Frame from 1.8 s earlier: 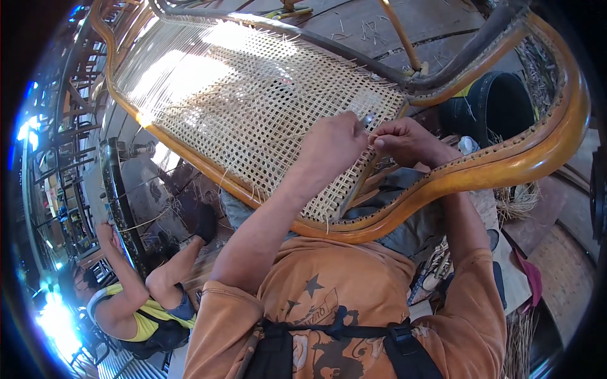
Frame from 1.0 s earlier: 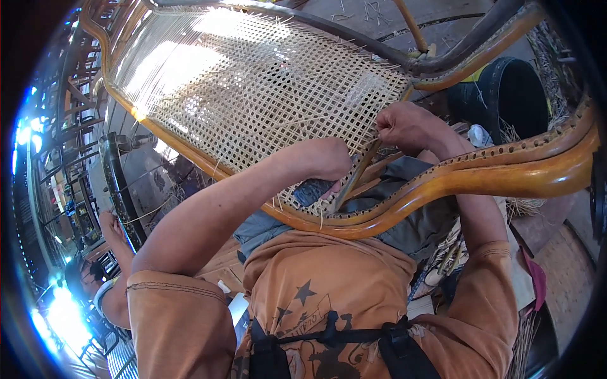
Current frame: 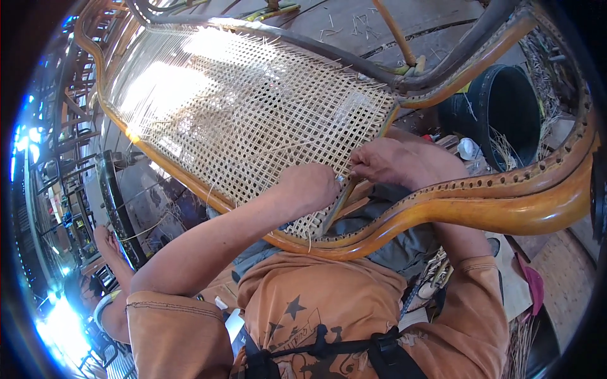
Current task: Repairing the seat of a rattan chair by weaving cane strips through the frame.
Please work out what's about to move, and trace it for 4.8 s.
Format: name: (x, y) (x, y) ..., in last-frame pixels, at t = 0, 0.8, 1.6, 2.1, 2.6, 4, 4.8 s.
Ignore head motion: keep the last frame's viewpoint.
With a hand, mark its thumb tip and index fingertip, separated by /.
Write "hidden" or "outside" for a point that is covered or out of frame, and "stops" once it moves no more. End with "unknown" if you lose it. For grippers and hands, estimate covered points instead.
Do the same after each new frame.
small knife with dark handle: (338, 181) (322, 184) (300, 203) (288, 164) hidden (306, 175) (288, 159)
long thin cane strip: (345, 174) (349, 176) (345, 175) (353, 172) (341, 178) (325, 170) (351, 175)
left hand: (335, 186)/(321, 190) (309, 188)/(302, 193) (319, 186)/(308, 190) (313, 190)/(320, 178) (326, 177)/(311, 180) (302, 175)/(284, 184) (322, 172)/(321, 170)
right hand: (355, 169)/(360, 166) (367, 167)/(373, 168) (362, 169)/(368, 170) (360, 171)/(367, 181) (351, 175)/(355, 172) (331, 173)/(334, 170) (351, 178)/(354, 176)

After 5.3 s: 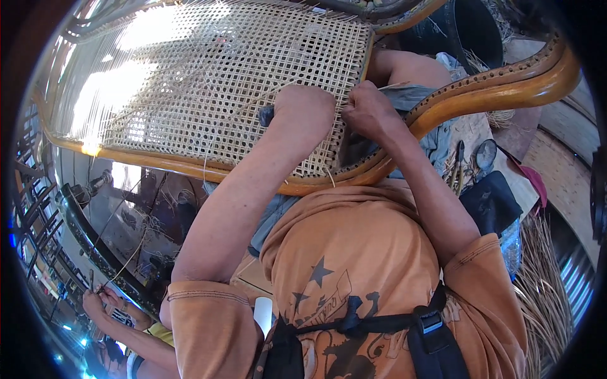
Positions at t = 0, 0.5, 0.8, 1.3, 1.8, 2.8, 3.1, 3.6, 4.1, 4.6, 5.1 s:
small knife with dark handle: (267, 115) (269, 115) (257, 120) (260, 109) (275, 128) (253, 134) (247, 127) (290, 115) (305, 112) (294, 131) (262, 162)
long thin cane strip: (341, 107) (341, 109) (336, 110) (337, 109) (307, 115) (329, 113) (328, 115) (331, 120) (340, 109) (337, 111) (320, 124)
left hand: (320, 109)/(314, 112) (318, 116)/(313, 119) (313, 111)/(309, 113) (327, 106)/(307, 103) (277, 125)/(258, 140) (307, 122)/(304, 123) (305, 111)/(293, 114) (300, 119)/(282, 134) (307, 123)/(298, 126) (291, 146)/(279, 158) (270, 170)/(261, 179)
right hand: (347, 102)/(347, 101) (346, 115)/(345, 112) (347, 111)/(344, 106) (349, 115)/(347, 103) (341, 103)/(338, 100) (340, 111)/(341, 103) (340, 113)/(341, 107) (353, 107)/(358, 107) (364, 92)/(368, 89) (374, 84)/(379, 83) (362, 91)/(365, 89)

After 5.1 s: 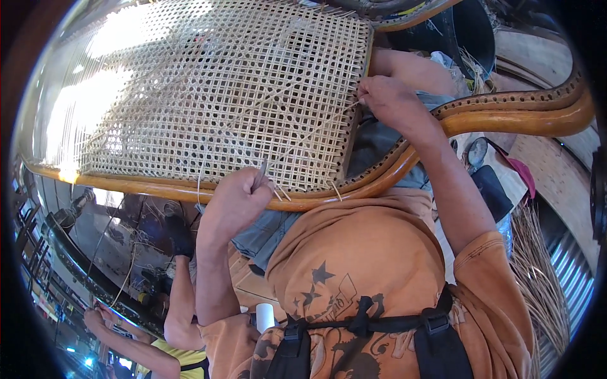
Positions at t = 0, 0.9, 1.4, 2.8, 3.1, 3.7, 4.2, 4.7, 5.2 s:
small knife with dark handle: (259, 178) (210, 205) (313, 102) (315, 161) (313, 164) (311, 145) (306, 144) (307, 141) (314, 132)
long thin cane strip: (318, 131) (308, 139) (349, 108) (353, 108) (352, 110) hidden hidden hidden (346, 101)
left hand: (269, 187)/(259, 197) (223, 204)/(216, 206) (335, 107)/(327, 105) (344, 113)/(346, 112) (347, 111)/(346, 115) (346, 102)/(343, 106) (338, 99)/(335, 104) (338, 98)/(337, 104) (346, 98)/(340, 106)
right hand: (361, 94)/(364, 92) (428, 143)/(428, 137) (450, 139)/(444, 136) (396, 64)/(395, 64) (398, 67)/(398, 69) (453, 82)/(449, 78) (442, 69)/(438, 65) (446, 68)/(443, 67) (451, 85)/(448, 73)

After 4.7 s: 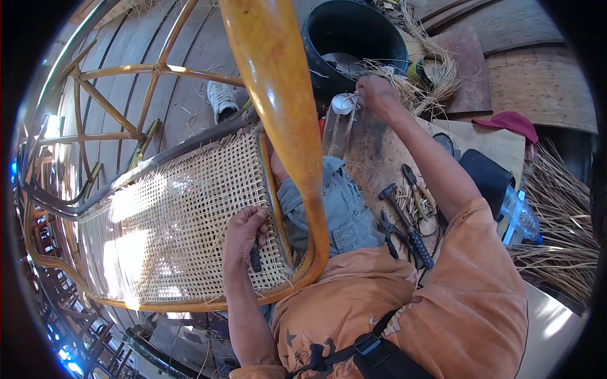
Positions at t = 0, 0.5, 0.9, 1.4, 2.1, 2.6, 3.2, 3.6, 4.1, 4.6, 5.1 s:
small knife with dark handle: (255, 254) (258, 245) (262, 248) (264, 245) (264, 244) (249, 242) (253, 231) (256, 232) (252, 237) (254, 243) (249, 249)
long thin cane strip: hidden (269, 210) (269, 208) (270, 207) (270, 206) (267, 219) (274, 221) (270, 225) (266, 229) stops
short glue applicator stick: (351, 98) (334, 115) (290, 187) (284, 194) (285, 191) (298, 169) hidden hidden hidden hidden hidden
left hand: (263, 211)/(266, 214) (265, 209)/(268, 215) (270, 209)/(272, 212) (269, 208)/(273, 215) (270, 207)/(271, 214) (264, 212)/(262, 218) (269, 214)/(268, 222) (271, 210)/(269, 221) (258, 244)/(246, 244) (254, 251)/(251, 257) (253, 252)/(255, 262)
right hand: (361, 93)/(360, 92) (359, 116)/(353, 106) (296, 180)/(302, 179) (291, 184)/(293, 185) (293, 185)/(293, 184) (315, 165)/(312, 158) (349, 133)/(346, 128) (369, 105)/(370, 97) (355, 105)/(352, 93) (278, 209)/(275, 206) (280, 208)/(277, 204)

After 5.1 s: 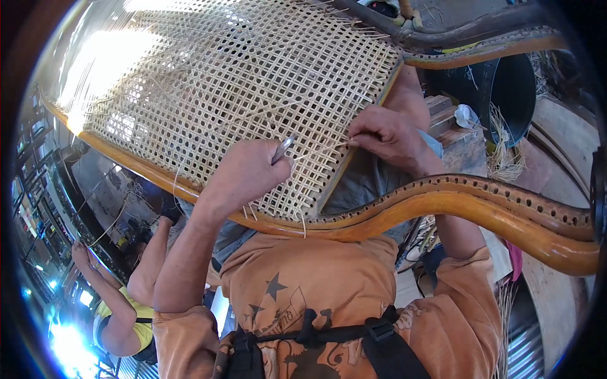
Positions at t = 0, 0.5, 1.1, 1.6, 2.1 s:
small knife with dark handle: (280, 153) (274, 157) (386, 144) (395, 145) (383, 143)
long thin cane strip: (318, 153) (318, 152) (302, 158) stops
left hand: (285, 161)/(272, 170) (283, 165)/(263, 171) (296, 168)/(271, 165) (289, 166)/(272, 169) (289, 167)/(273, 173)
right hand: (356, 141)/(356, 135) (354, 135)/(350, 127) (401, 154)/(404, 155) (413, 153)/(417, 153) (398, 149)/(408, 145)

